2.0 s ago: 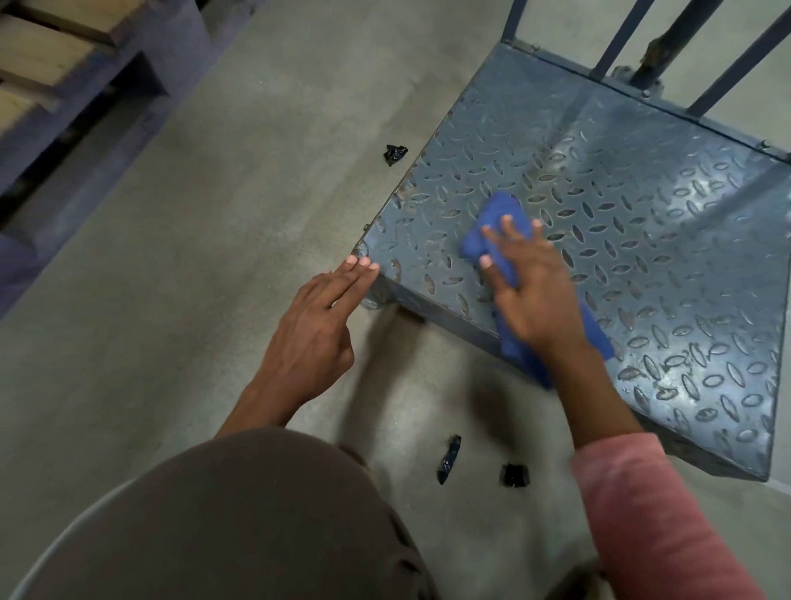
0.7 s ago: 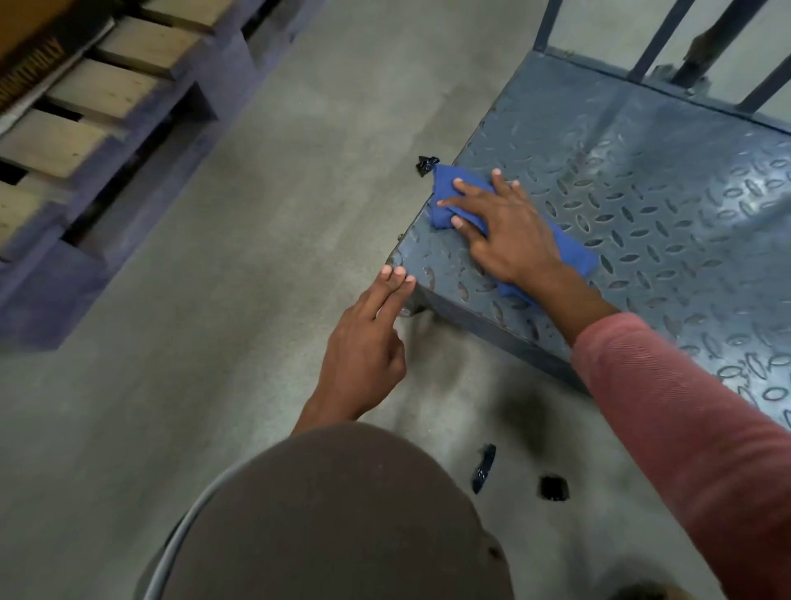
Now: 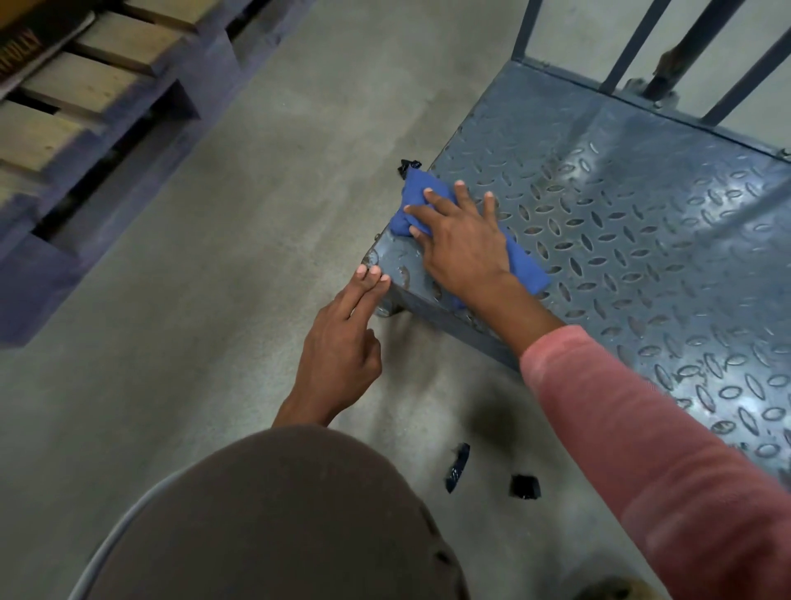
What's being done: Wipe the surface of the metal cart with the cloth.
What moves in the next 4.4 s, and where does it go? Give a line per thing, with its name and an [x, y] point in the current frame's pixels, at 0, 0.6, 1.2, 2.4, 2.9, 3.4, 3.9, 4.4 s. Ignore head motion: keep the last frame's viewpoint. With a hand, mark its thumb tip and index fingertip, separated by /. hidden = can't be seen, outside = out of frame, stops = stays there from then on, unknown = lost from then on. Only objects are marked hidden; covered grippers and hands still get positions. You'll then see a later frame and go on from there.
blue cloth: [463, 235] [464, 232] [506, 258] [663, 359] [761, 297] [771, 295] [776, 239] [780, 224]
left hand: [365, 337]/[379, 276] [365, 339]/[379, 277] [360, 338]/[379, 276] [541, 284]/[542, 235] [690, 265]/[699, 222] [726, 235]/[726, 204] [726, 236]/[735, 194] [721, 238]/[729, 196]
right hand: [420, 228]/[413, 204] [422, 221]/[417, 201] [452, 246]/[454, 221] [669, 311]/[694, 299] [766, 256]/[765, 264] [777, 259]/outside outside outside

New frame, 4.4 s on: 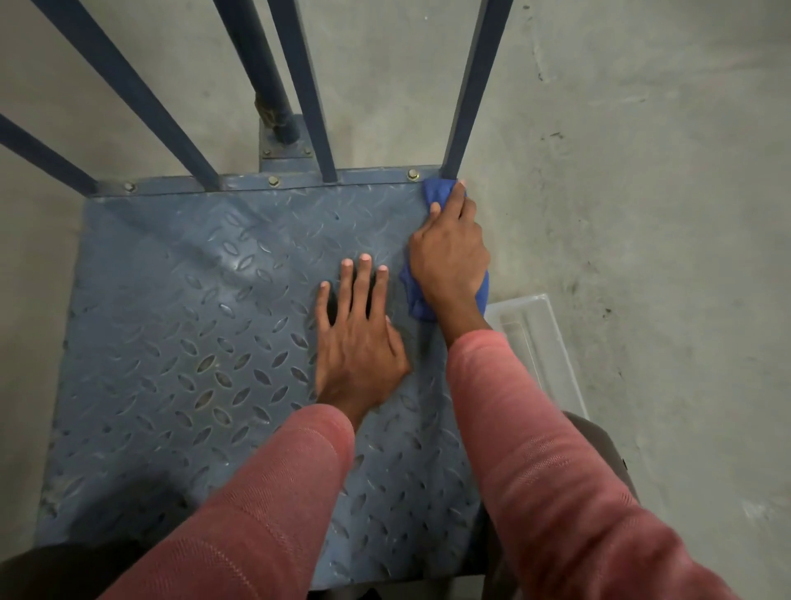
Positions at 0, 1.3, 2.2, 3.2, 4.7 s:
blue cloth: [441, 251] [435, 276] [438, 289] [451, 422] [450, 527]
left hand: [384, 323]/[375, 266] [387, 325]/[378, 267] [387, 324]/[377, 266] [386, 322]/[377, 270] [334, 527]/[331, 456]
right hand: [438, 210]/[465, 189] [424, 253]/[436, 218] [424, 263]/[437, 226] [436, 398]/[452, 351] [458, 501]/[473, 456]

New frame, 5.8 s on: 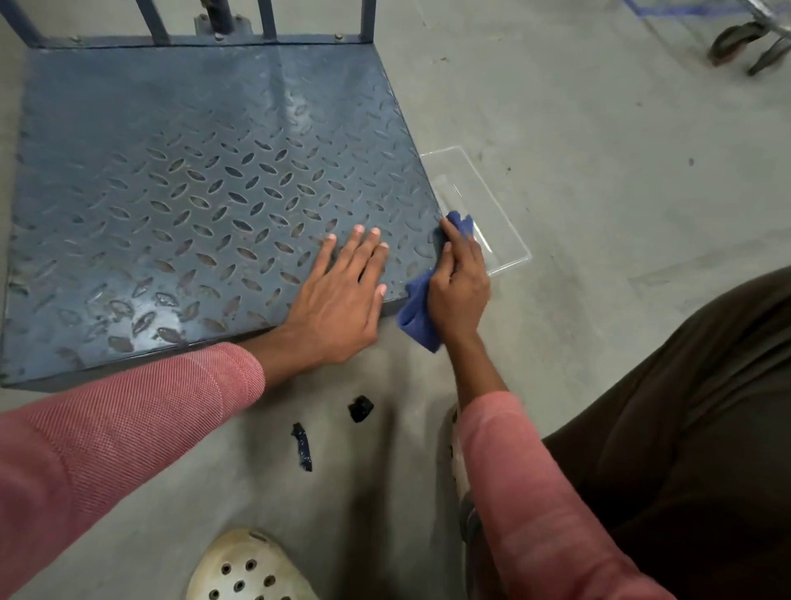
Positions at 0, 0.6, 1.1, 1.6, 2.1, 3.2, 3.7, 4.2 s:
blue cloth: [433, 285] [461, 301] [424, 278] [347, 285] [305, 285] [118, 320] [91, 342] [91, 357]
left hand: [380, 285]/[376, 244] [374, 290]/[365, 240] [314, 312]/[296, 253] [213, 320]/[192, 270] [95, 366]/[76, 319] [63, 406]/[43, 352] [16, 288]/[52, 245] [12, 272]/[45, 227]
right hand: [449, 250]/[445, 225] [443, 335]/[488, 278] [400, 271]/[416, 238] [306, 295]/[313, 259] [294, 289]/[291, 255] [116, 380]/[44, 324] [136, 392]/[43, 373] [154, 381]/[48, 394]

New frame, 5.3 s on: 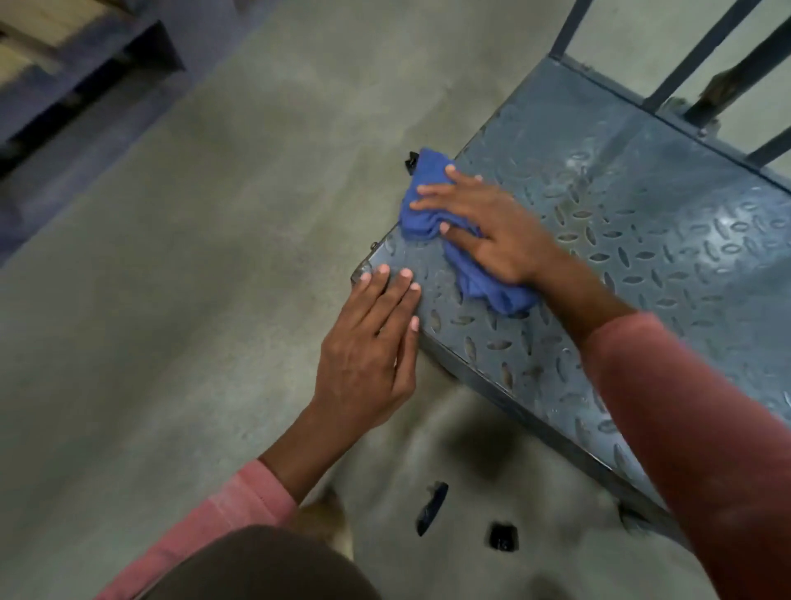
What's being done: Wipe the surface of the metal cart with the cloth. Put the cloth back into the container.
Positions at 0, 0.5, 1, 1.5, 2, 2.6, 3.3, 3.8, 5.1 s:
blue cloth: [460, 235] [492, 175] [525, 172] [540, 107] [586, 293] [668, 394] [671, 388] [670, 380] outside
left hand: [407, 315]/[407, 280] [429, 277]/[429, 236] [481, 217]/[478, 173] [493, 210]/[491, 167] [461, 259]/[458, 210] [635, 390]/[689, 343] [657, 381]/[677, 329] [653, 381]/[678, 337] outside
right hand: [445, 226]/[421, 204] [467, 152]/[457, 144] [504, 158]/[492, 137] [522, 90]/[514, 89] [544, 282]/[551, 234] [701, 447]/[717, 380] [666, 451]/[700, 415] [641, 458]/[673, 424] outside

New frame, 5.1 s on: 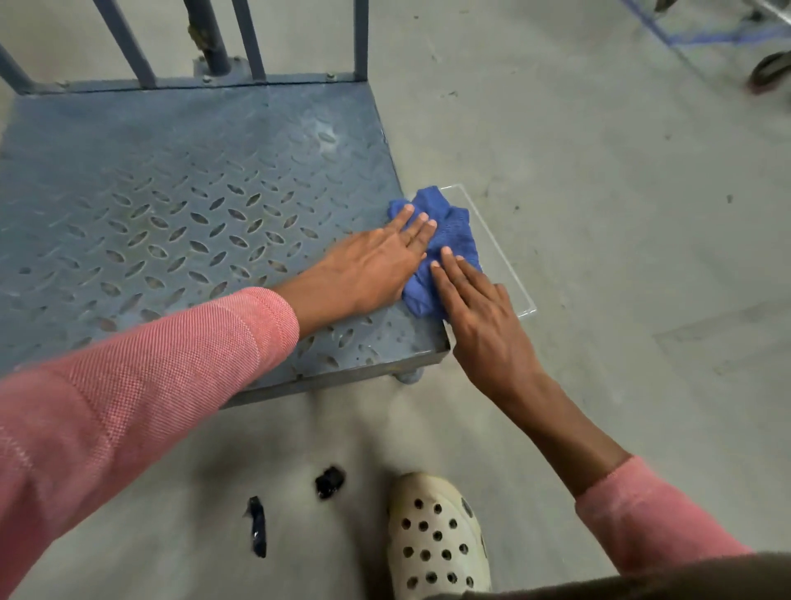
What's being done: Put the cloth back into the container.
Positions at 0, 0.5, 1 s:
blue cloth: [435, 247] [471, 243] [461, 247]
left hand: [410, 251]/[428, 207] [457, 244]/[462, 217] [440, 271]/[457, 250]
right hand: [464, 312]/[442, 269] [493, 292]/[478, 275] [469, 291]/[468, 289]

